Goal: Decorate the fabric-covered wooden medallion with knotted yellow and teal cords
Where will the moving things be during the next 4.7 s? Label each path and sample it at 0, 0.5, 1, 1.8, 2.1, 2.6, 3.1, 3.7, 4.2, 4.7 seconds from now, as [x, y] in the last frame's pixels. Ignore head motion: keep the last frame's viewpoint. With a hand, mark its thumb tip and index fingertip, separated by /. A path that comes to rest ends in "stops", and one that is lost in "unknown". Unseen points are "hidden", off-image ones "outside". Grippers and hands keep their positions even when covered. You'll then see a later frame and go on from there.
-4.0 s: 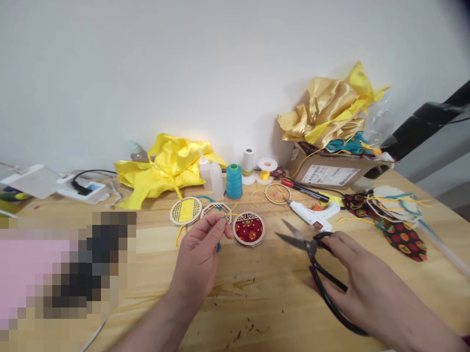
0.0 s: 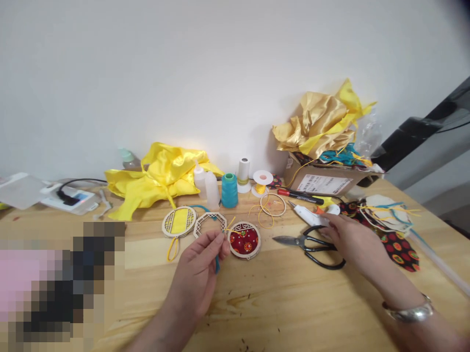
knotted yellow and teal cord: [225, 232] [226, 236] [237, 243] [243, 246] [246, 246] [223, 237] [225, 244] [212, 239] [240, 248] [234, 245]
black-handled scissors: [303, 242] [320, 237] [311, 238] stops
left hand: [224, 235]/[226, 243] [227, 235]/[229, 248] [236, 243]/[237, 257] [244, 248]/[244, 258] [249, 254]/[247, 270] [228, 236]/[227, 240] [232, 237]/[231, 238] [217, 228]/[216, 228] [243, 247]/[241, 256] [237, 240]/[236, 248]
right hand: [325, 224]/[320, 218] [257, 224]/[264, 243] [240, 249]/[238, 240] [243, 246]/[242, 244] [242, 242]/[248, 253] [234, 267]/[237, 277] [228, 266]/[222, 264] [236, 281]/[238, 288] [245, 264]/[245, 276] [270, 207]/[279, 233]

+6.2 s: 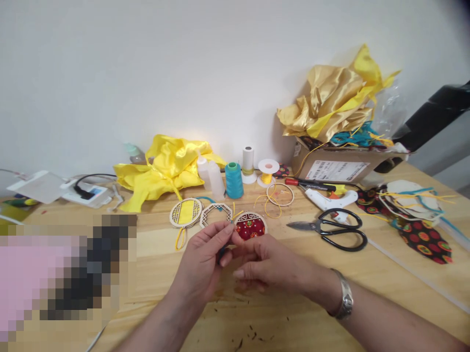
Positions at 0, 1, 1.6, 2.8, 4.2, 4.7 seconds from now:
knotted yellow and teal cord: [234, 225] [257, 248] [242, 232] [237, 226] [244, 235] [244, 232]
left hand: [235, 227]/[236, 230] [257, 253]/[254, 265] [246, 233]/[243, 245] [238, 229]/[235, 234] [247, 234]/[244, 247] [245, 233]/[245, 243]
right hand: [237, 276]/[228, 274] [250, 242]/[254, 247] [243, 239]/[247, 248] [264, 214]/[257, 208] [254, 238]/[257, 243] [254, 235]/[250, 242]

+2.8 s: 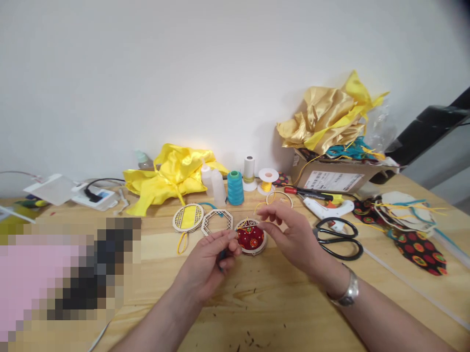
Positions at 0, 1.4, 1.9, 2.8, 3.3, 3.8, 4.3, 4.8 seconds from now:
knotted yellow and teal cord: [238, 232] [244, 240] [244, 237] [243, 240] [241, 241] [242, 240] [244, 236] [240, 233]
left hand: [239, 234]/[235, 239] [246, 239]/[244, 251] [245, 238]/[245, 248] [244, 243]/[246, 240] [239, 247]/[247, 242] [239, 243]/[245, 242] [243, 238]/[245, 246] [238, 237]/[237, 241]
right hand: [263, 221]/[257, 215] [253, 243]/[256, 247] [254, 240]/[250, 247] [248, 246]/[242, 252] [246, 246]/[244, 253] [247, 246]/[246, 255] [254, 237]/[248, 246] [270, 215]/[271, 231]

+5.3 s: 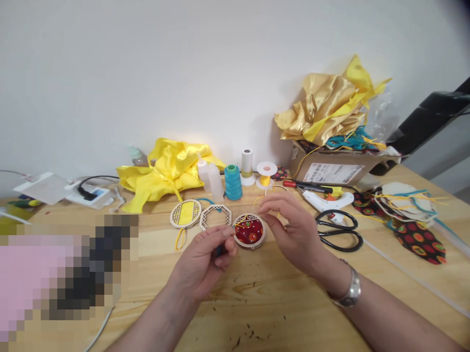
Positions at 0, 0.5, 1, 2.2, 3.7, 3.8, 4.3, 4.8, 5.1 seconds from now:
knotted yellow and teal cord: [236, 228] [241, 233] [241, 232] [233, 223] [240, 233] [240, 233] [242, 233] [243, 237] [245, 237]
left hand: [234, 229]/[232, 235] [240, 234]/[236, 242] [240, 233]/[241, 240] [232, 225]/[231, 232] [239, 236]/[235, 243] [240, 235]/[236, 242] [241, 235]/[243, 239] [242, 240]/[247, 250] [242, 241]/[248, 249]
right hand: [268, 213]/[259, 214] [255, 242]/[240, 247] [248, 238]/[245, 241] [270, 211]/[283, 222] [260, 236]/[243, 249] [256, 239]/[244, 250] [249, 241]/[245, 245] [249, 241]/[251, 251] [249, 242]/[254, 252]

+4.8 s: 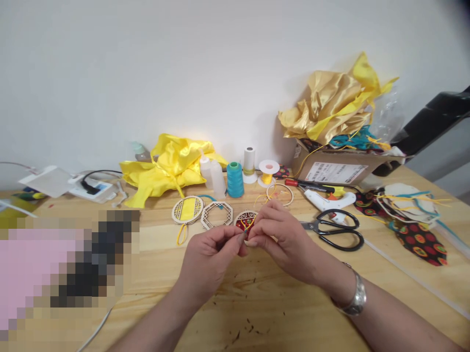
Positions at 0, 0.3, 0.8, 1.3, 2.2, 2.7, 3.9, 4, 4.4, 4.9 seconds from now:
knotted yellow and teal cord: [245, 233] [247, 233] [246, 232] [246, 243] [250, 242] [247, 234] [244, 231] [244, 230] stops
left hand: [244, 237]/[249, 246] [244, 237]/[250, 246] [244, 234]/[247, 238] [251, 244]/[254, 255] [252, 241]/[251, 250] [247, 236]/[248, 242] [244, 232]/[247, 237] stops
right hand: [251, 237]/[253, 247] [251, 238]/[256, 248] [251, 235]/[250, 241] [249, 239]/[244, 240] [251, 232]/[255, 245] [250, 230]/[245, 231] [250, 238]/[244, 244] [249, 238]/[244, 245] [247, 240]/[240, 249] [244, 245]/[239, 249]

